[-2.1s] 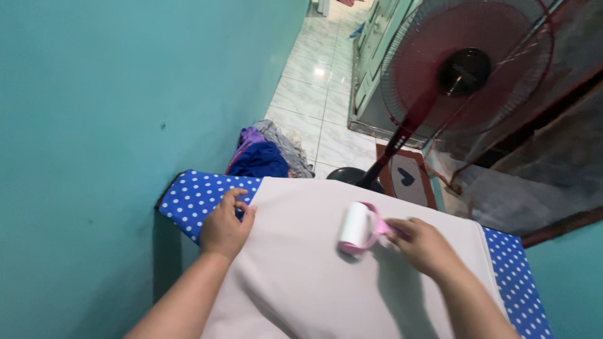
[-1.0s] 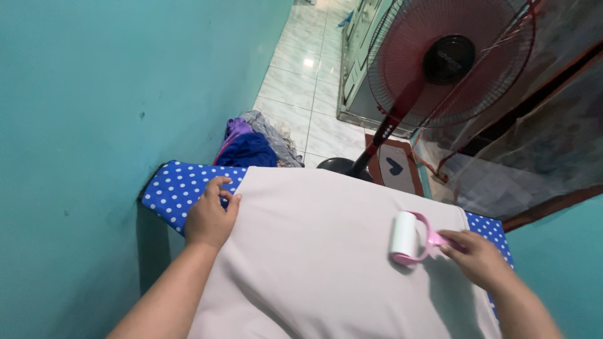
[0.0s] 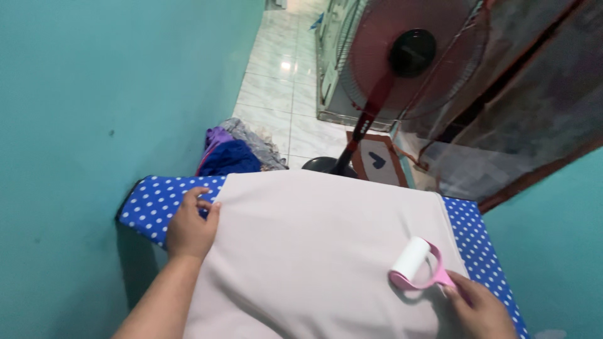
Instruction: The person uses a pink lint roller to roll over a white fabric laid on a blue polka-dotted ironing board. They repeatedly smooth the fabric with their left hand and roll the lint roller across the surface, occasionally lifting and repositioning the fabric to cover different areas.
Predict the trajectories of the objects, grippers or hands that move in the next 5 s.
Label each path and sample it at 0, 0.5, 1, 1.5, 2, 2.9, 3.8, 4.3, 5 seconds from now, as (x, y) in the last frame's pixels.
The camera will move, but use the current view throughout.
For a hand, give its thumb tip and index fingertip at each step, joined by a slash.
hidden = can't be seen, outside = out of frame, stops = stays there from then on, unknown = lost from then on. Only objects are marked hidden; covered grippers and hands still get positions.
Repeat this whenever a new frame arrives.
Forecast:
pink lint roller: (420, 266) (400, 217) (413, 235) (422, 251) (407, 220) (421, 202) (439, 240) (448, 252) (450, 213)
left hand: (217, 205)/(204, 190) (211, 206)/(197, 193) (213, 205)/(199, 191) (212, 205)/(198, 191) (213, 204)/(199, 191) (212, 204)/(200, 191) (211, 205)/(199, 191) (213, 205)/(203, 193) (229, 189)/(227, 196)
right hand: (447, 289)/(448, 274) (416, 235)/(419, 223) (431, 259)/(434, 244) (441, 271)/(446, 261) (422, 241)/(427, 227) (433, 216)/(439, 207) (453, 255)/(460, 246) (463, 276)/(470, 263) (445, 239)/(440, 233)

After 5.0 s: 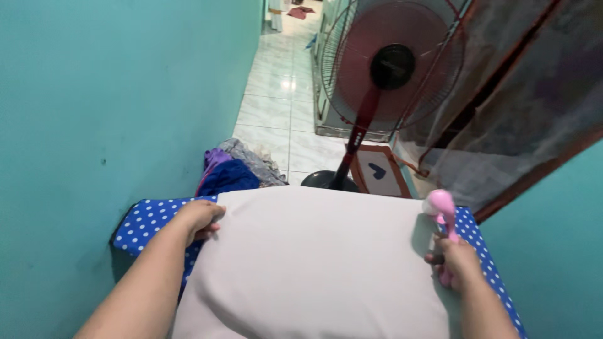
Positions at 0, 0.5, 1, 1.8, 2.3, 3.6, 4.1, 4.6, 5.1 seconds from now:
pink lint roller: (444, 218) (464, 179) (363, 227) (242, 230) (368, 245) (296, 251) (331, 270) (328, 257) (342, 272)
white fabric: (316, 264) (319, 252) (320, 261) (284, 261) (294, 269) (333, 286) stops
left hand: (224, 208)/(223, 214) (225, 172)/(214, 169) (213, 283)/(194, 284) (176, 283)/(185, 288) (186, 278)/(195, 280) (243, 245)/(238, 221) (239, 243)/(233, 221) stops
right hand: (440, 244)/(435, 239) (447, 204)/(446, 200) (386, 238)/(388, 230) (266, 231)/(268, 218) (391, 249)/(389, 238) (319, 261)/(320, 247) (352, 282)/(355, 268) (346, 273)/(352, 259) (359, 288)/(367, 274)

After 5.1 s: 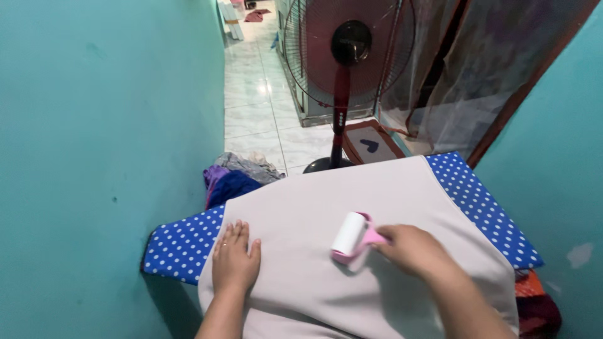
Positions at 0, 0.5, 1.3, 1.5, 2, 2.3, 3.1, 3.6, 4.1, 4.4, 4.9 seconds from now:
pink lint roller: (355, 238) (378, 228) (418, 263) (376, 226) (348, 200) (428, 272) (375, 217) (451, 241) (405, 197) (462, 256) (394, 182)
right hand: (374, 247)/(379, 234) (404, 243)/(394, 227) (441, 273)/(432, 259) (397, 240)/(390, 226) (364, 216)/(361, 201) (452, 285)/(443, 269) (396, 235)/(390, 217) (474, 263)/(468, 245) (419, 215)/(420, 199) (482, 266)/(478, 250) (408, 197)/(409, 182)

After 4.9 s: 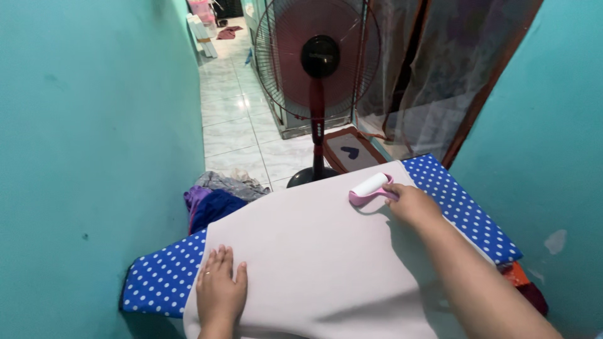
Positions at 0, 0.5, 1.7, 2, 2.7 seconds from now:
pink lint roller: (372, 189) (453, 257) (483, 198) (443, 179) (419, 140)
white fabric: (328, 257) (328, 257) (328, 257) (337, 248) (323, 244)
left hand: (242, 264)/(227, 248) (244, 266)/(228, 250) (239, 266)/(225, 249) (219, 263)/(197, 259) (201, 215)/(193, 216)
right hand: (387, 203)/(387, 188) (477, 265)/(472, 249) (489, 232)/(511, 218) (441, 200)/(440, 202) (415, 163)/(414, 156)

